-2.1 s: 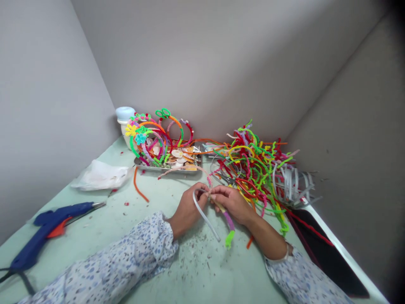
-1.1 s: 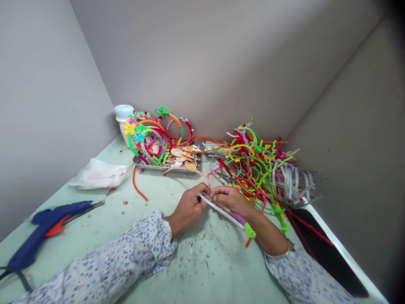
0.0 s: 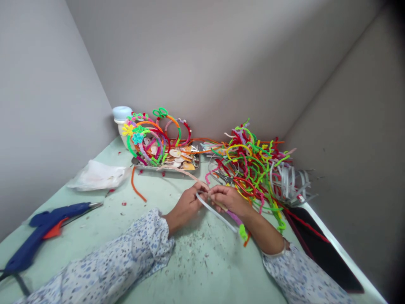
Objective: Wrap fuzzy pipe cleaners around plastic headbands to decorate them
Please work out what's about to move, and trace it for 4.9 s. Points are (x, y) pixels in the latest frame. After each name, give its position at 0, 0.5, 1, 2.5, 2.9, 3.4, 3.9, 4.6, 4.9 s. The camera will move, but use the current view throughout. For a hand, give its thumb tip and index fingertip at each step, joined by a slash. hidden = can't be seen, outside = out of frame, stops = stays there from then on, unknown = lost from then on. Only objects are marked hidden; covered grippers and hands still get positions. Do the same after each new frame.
pale pink pipe cleaner: (186, 173) (183, 174) (179, 180) (166, 186) (180, 179) (201, 174) (216, 185) (216, 181) (211, 181)
left hand: (208, 194)/(211, 195) (207, 194)/(211, 197) (211, 190)/(208, 198) (209, 192)/(206, 202) stops

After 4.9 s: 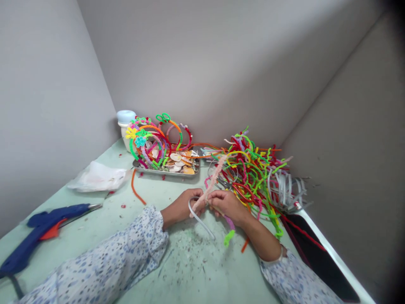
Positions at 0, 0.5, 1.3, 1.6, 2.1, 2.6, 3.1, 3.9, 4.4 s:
pale pink pipe cleaner: (211, 186) (205, 190) (207, 196) (207, 194) (204, 195) (210, 200) (213, 202) (211, 196) (219, 215)

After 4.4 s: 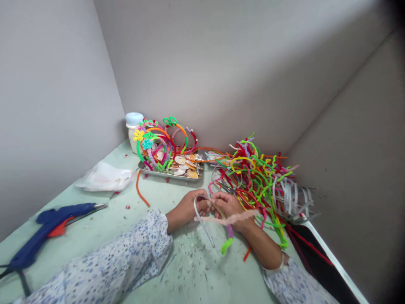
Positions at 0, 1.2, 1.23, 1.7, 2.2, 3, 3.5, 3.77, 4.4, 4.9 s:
white headband partly wrapped in green and purple: (219, 210) (223, 212) (223, 212) (225, 212) (228, 214) (232, 217) (228, 213) (225, 210) (221, 211) (220, 212)
pale pink pipe cleaner: (223, 221) (167, 254) (169, 253) (172, 252) (173, 255) (173, 257) (175, 251) (173, 259) (170, 268) (171, 271)
left hand: (213, 203)/(209, 206) (213, 205)/(211, 208) (213, 205)/(211, 208) (211, 206)/(213, 209) (211, 209)/(214, 212) (214, 215)/(217, 218) (214, 206)/(214, 204) (210, 198)/(209, 200) (211, 202)/(212, 203) (209, 201)/(213, 202)
right hand: (213, 201)/(212, 203) (214, 202)/(214, 206) (214, 202)/(214, 206) (216, 204)/(216, 208) (217, 206)/(217, 210) (220, 211)/(221, 215) unknown

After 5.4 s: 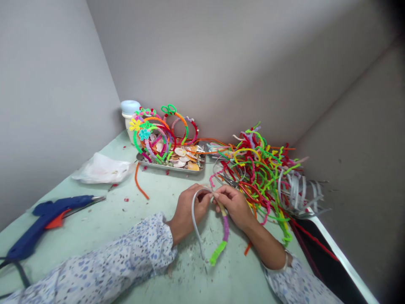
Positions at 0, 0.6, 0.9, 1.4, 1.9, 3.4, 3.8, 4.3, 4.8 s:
pale pink pipe cleaner: (171, 267) (199, 186) (199, 186) (197, 185) (195, 185) (191, 184) (189, 183) stops

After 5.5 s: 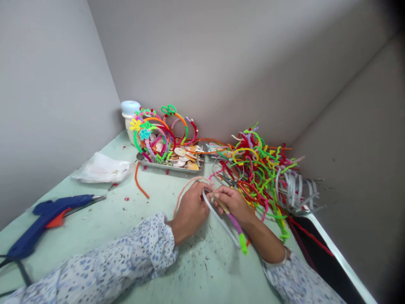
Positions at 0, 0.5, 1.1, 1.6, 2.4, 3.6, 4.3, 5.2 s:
pale pink pipe cleaner: (186, 186) (187, 187) (193, 188) (194, 186) (240, 147) (177, 184) (176, 167) (234, 171)
left hand: (210, 194)/(215, 192) (210, 195)/(217, 195) (212, 196)/(222, 196) (212, 199)/(221, 197) (212, 195)/(220, 197) (221, 198)/(215, 198) (211, 194)/(211, 199) (212, 194)/(212, 199)

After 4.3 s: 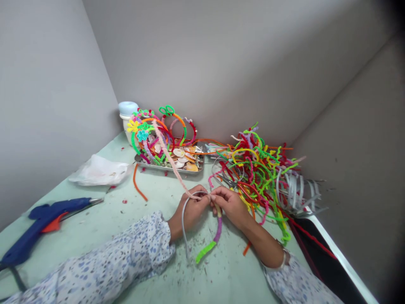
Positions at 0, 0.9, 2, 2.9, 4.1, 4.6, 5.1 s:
white headband partly wrapped in green and purple: (218, 209) (220, 208) (221, 208) (222, 205) (224, 205) (224, 201) (224, 197)
pale pink pipe cleaner: (175, 170) (234, 173) (238, 171) (248, 193) (253, 203) (219, 177) (204, 170)
left hand: (210, 197)/(210, 202) (211, 197)/(212, 201) (213, 198)/(211, 203) (214, 197)/(214, 200) (209, 189)/(209, 189) (200, 181)/(209, 188) (198, 178)/(211, 183)
right hand: (211, 196)/(211, 198) (214, 195)/(214, 199) (213, 196)/(214, 200) (216, 196)/(215, 200) (217, 194)/(213, 196) (219, 189)/(217, 192) (221, 187)/(219, 189)

